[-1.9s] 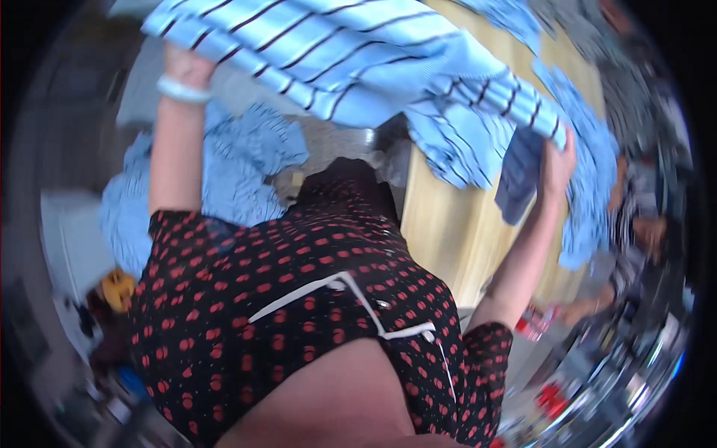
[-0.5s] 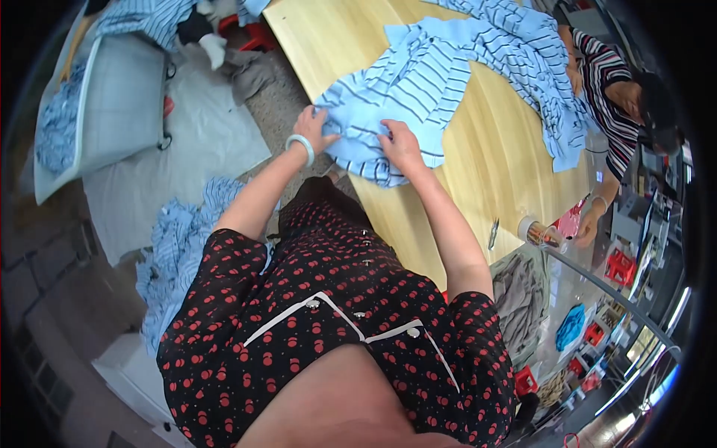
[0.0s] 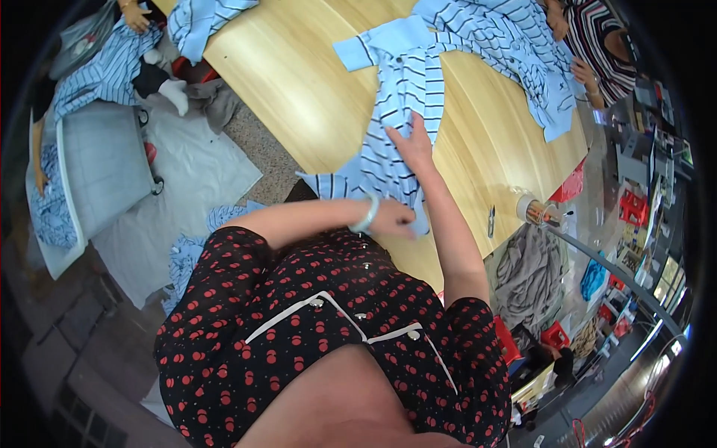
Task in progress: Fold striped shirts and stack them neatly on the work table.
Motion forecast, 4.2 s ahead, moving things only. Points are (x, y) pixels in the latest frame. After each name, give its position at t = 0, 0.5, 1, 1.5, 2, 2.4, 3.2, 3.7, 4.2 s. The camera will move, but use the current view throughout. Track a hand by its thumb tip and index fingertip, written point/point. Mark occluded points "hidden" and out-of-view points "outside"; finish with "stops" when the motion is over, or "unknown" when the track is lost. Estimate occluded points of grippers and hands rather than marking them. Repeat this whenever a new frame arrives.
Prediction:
light blue striped shirt: (394, 123) (397, 126) (402, 131) (402, 134) (400, 127) (401, 134) (422, 139) (417, 136) (411, 134)
left hand: (407, 229)/(402, 219) (375, 69)/(396, 63) (342, 99)/(345, 92) (345, 110)/(336, 110) (350, 105)/(346, 107) (353, 122)/(345, 123) (367, 124)/(360, 127) (364, 127)/(354, 129) (358, 136)/(353, 129)
right hand: (388, 133)/(415, 116) (387, 171)/(408, 146) (468, 145)/(470, 122) (367, 137)/(359, 130) (349, 154)/(347, 150) (367, 154)/(365, 149) (374, 136)/(375, 131) stops

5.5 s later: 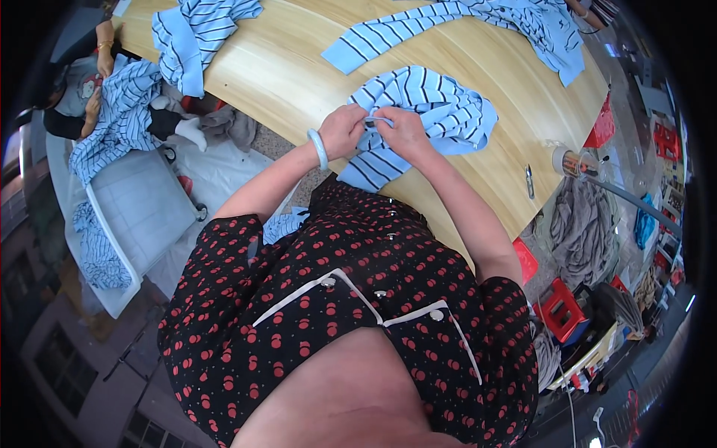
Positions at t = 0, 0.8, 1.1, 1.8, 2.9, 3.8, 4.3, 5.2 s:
left hand: (359, 122)/(363, 119) (345, 128)/(349, 129) (350, 128)/(352, 133) (380, 123)/(368, 122) (382, 117)/(372, 124) (380, 119)/(377, 119) (374, 121)/(372, 120) (378, 141)/(372, 132)
right hand: (377, 123)/(377, 117) (365, 135)/(367, 132) (360, 133)/(364, 131) (387, 135)/(388, 133) (392, 126)/(391, 121) (394, 122)/(392, 120) (394, 122)/(391, 119) (391, 139)/(395, 140)

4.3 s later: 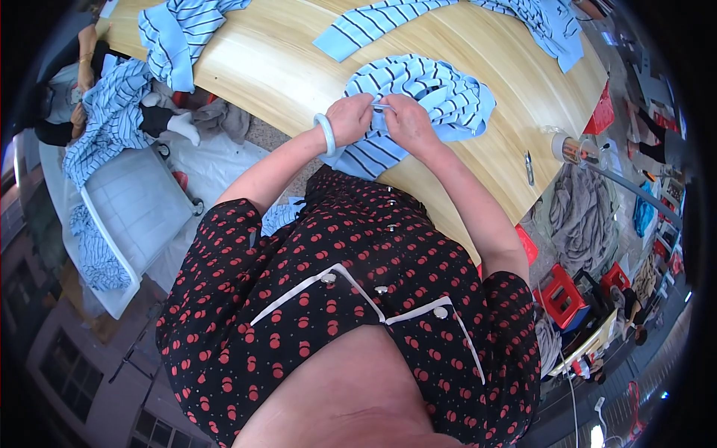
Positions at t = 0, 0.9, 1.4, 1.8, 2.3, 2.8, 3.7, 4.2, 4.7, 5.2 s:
light blue striped shirt: (417, 99) (406, 103) (407, 100) (416, 107) (418, 102) (417, 101) (415, 101) (383, 112) (401, 102) (407, 107)
left hand: (368, 109)/(366, 108) (373, 129)/(367, 120) (373, 111)/(353, 112) (364, 109)/(356, 115) (365, 108)/(362, 112) (372, 115)/(367, 115) (356, 117)/(358, 117) (349, 112)/(343, 116) (375, 123)/(368, 110) (370, 113)/(362, 112)
right hand: (389, 109)/(386, 106) (387, 126)/(390, 128) (385, 125)/(368, 114) (380, 119)/(376, 117) (380, 117)/(379, 116) (382, 119)/(383, 118) (374, 119)/(375, 112) (393, 123)/(392, 118) (385, 133)/(380, 126) (382, 128)/(381, 128)

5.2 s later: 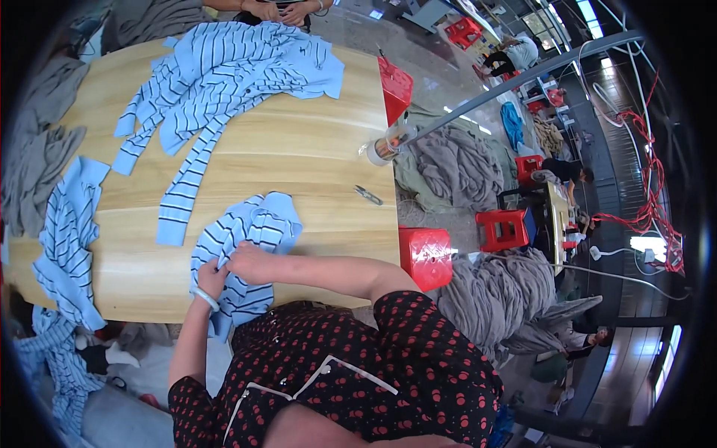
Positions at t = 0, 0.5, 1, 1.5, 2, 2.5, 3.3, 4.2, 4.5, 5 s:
light blue striped shirt: (247, 241) (248, 238) (238, 245) (231, 246) (231, 247) (231, 253) (238, 258) (246, 257) (243, 253) (239, 252)
left hand: (227, 265)/(223, 269) (228, 264)/(226, 266) (233, 258)/(232, 262) (230, 257)/(233, 261) (232, 262)/(228, 263) (224, 266)/(223, 266) (241, 260)/(235, 256) (235, 252)/(241, 252) (231, 257)/(235, 259) (240, 260)/(235, 257)
right hand: (241, 271)/(240, 271) (240, 269)/(239, 269) (240, 263)/(236, 262) (239, 257)/(235, 255) (240, 257)/(240, 258) (237, 256)/(233, 257) (247, 257)/(245, 255) stops

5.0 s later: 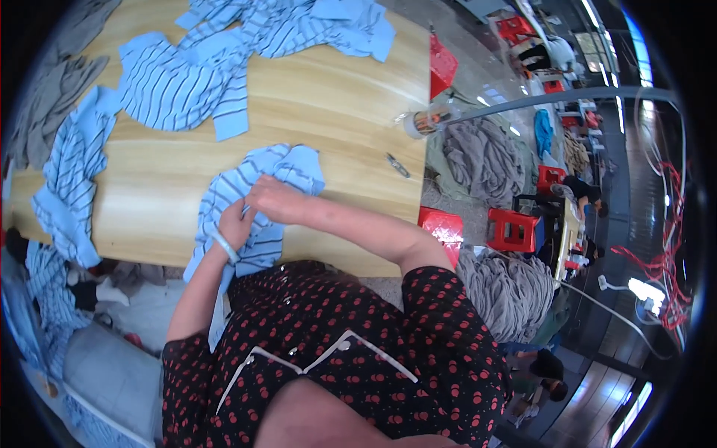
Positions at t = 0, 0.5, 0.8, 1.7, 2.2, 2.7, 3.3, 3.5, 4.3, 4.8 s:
light blue striped shirt: (255, 199) (246, 199) (244, 200) (238, 221) (220, 368) outside hidden hidden hidden hidden
light blue striped shirt: (181, 85) (181, 85) (181, 85) (181, 85) (181, 85) (181, 85) (181, 85) (181, 85) (162, 78) (163, 92)
left hand: (254, 208)/(250, 204) (254, 203)/(252, 202) (251, 203)/(250, 197) (251, 213)/(255, 213) (185, 401)/(186, 401) outside (168, 369)/(164, 363) (149, 285)/(152, 281) (203, 100)/(191, 68) (196, 97)/(186, 98)
right hand: (259, 206)/(256, 206) (263, 198)/(255, 198) (259, 196)/(254, 195) (269, 205)/(262, 187) (276, 228)/(267, 214) (270, 245)/(258, 241) (307, 235)/(293, 226) (311, 225)/(296, 205) (295, 215)/(283, 177) (253, 199)/(259, 164)

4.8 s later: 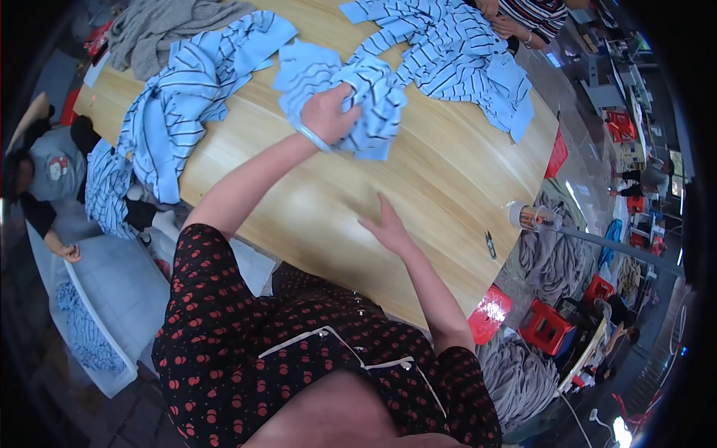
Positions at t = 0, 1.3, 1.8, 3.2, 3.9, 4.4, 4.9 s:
light blue striped shirt: (345, 99) (379, 242) (379, 271) (358, 296) outside hidden hidden
left hand: (359, 107)/(348, 102) (309, 175)/(309, 167) (383, 250)/(370, 235) (313, 285)/(316, 270) outside (158, 322)/(161, 317) (192, 79)/(180, 100)
right hand: (365, 223)/(382, 192) (432, 230)/(419, 225) (407, 284)/(402, 276) (391, 226)/(401, 207) (378, 239)/(377, 221) (382, 248)/(377, 225) (376, 267)/(382, 234)

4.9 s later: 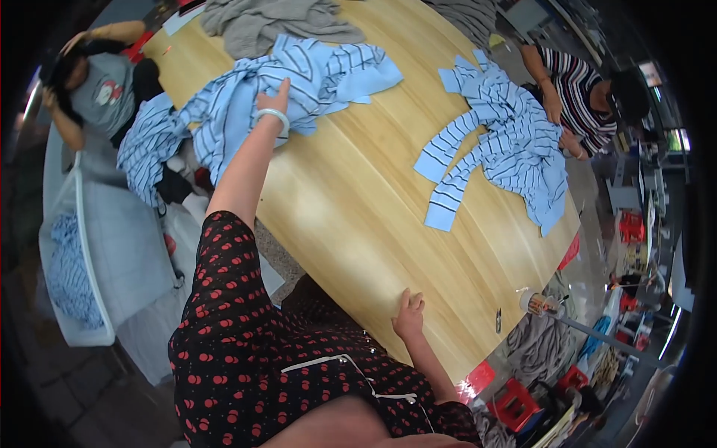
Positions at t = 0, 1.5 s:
light blue striped shirt: (289, 85) (404, 259)
left hand: (292, 84)/(267, 98) (344, 241)/(358, 225)
right hand: (396, 319)/(412, 291) (407, 288)/(417, 268)

